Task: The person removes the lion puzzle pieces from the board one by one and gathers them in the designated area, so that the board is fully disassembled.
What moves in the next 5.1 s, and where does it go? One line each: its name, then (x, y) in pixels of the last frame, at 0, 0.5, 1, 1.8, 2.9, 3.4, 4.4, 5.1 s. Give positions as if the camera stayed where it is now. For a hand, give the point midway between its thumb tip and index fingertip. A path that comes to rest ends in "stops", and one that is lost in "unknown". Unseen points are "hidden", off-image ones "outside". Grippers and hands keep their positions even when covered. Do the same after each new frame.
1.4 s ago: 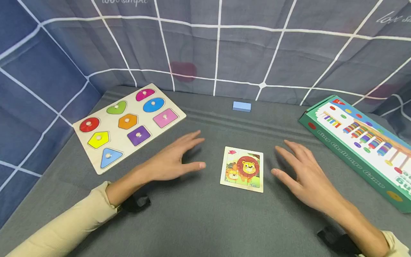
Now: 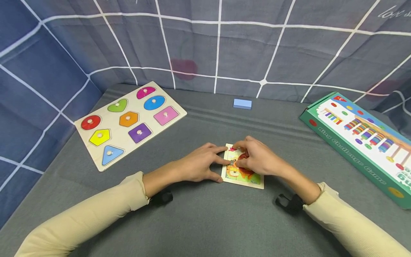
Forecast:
jigsaw corner piece with pink bird: (234, 150) (234, 150) (234, 151) (235, 150) (259, 154) (275, 156) (277, 158) hidden
right hand: (234, 157) (234, 154) (234, 154) (234, 151) (259, 157) (276, 158) (279, 160) (264, 158)

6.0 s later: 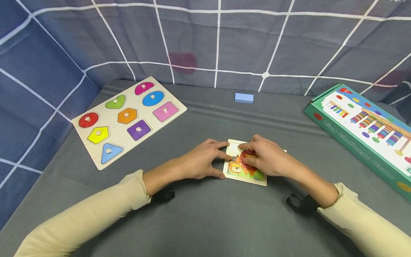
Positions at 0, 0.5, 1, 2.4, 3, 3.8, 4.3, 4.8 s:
jigsaw edge piece with top of lion mane: (246, 151) (246, 150) (246, 150) (259, 152) (280, 159) (298, 157) stops
right hand: (240, 156) (241, 155) (243, 154) (257, 151) (279, 161) (301, 159) stops

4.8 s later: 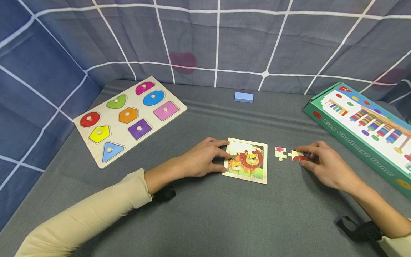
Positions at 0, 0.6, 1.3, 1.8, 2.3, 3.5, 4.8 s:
jigsaw corner piece with leaf and lion ear: (258, 151) (258, 151) (258, 151) (258, 151) (257, 151) (259, 151) (270, 153)
right hand: (300, 156) (284, 154) (255, 157) (254, 158) (254, 159) (257, 152) (270, 153)

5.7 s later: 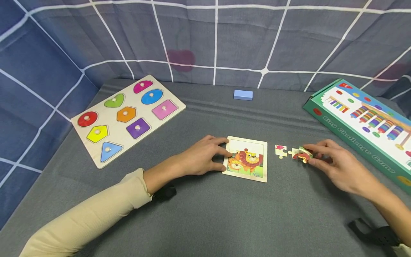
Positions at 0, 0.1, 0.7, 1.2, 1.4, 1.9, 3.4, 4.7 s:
jigsaw corner piece with leaf and lion ear: (305, 154) (310, 156) (317, 158) (316, 158) (315, 158) hidden (316, 158) (316, 158)
right hand: (307, 154) (312, 155) (319, 157) (318, 157) (318, 157) (297, 154) (237, 162) (235, 158)

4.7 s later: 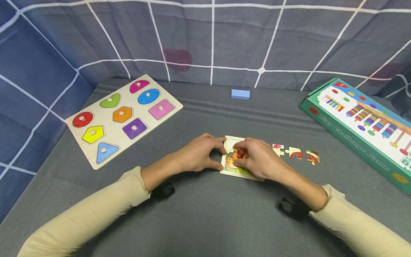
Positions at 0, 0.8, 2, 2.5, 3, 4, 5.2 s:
jigsaw edge piece with orange cub ears: (233, 155) (240, 154) (274, 160) (279, 165) stops
right hand: (233, 158) (241, 156) (277, 164) (281, 169) (282, 168) (279, 159) (241, 160)

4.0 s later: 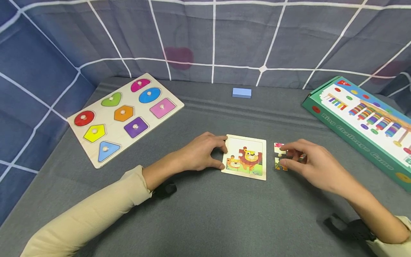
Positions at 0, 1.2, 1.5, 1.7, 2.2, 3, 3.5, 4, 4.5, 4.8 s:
jigsaw piece with lion face and mane: (245, 155) (245, 155) (245, 155) (246, 155) (246, 156) (247, 153) (250, 158) (261, 165) (277, 168) (284, 170)
right hand: (280, 158) (242, 159) (242, 158) (242, 158) (242, 158) (243, 155) (247, 159) (260, 167) (274, 169) (281, 170)

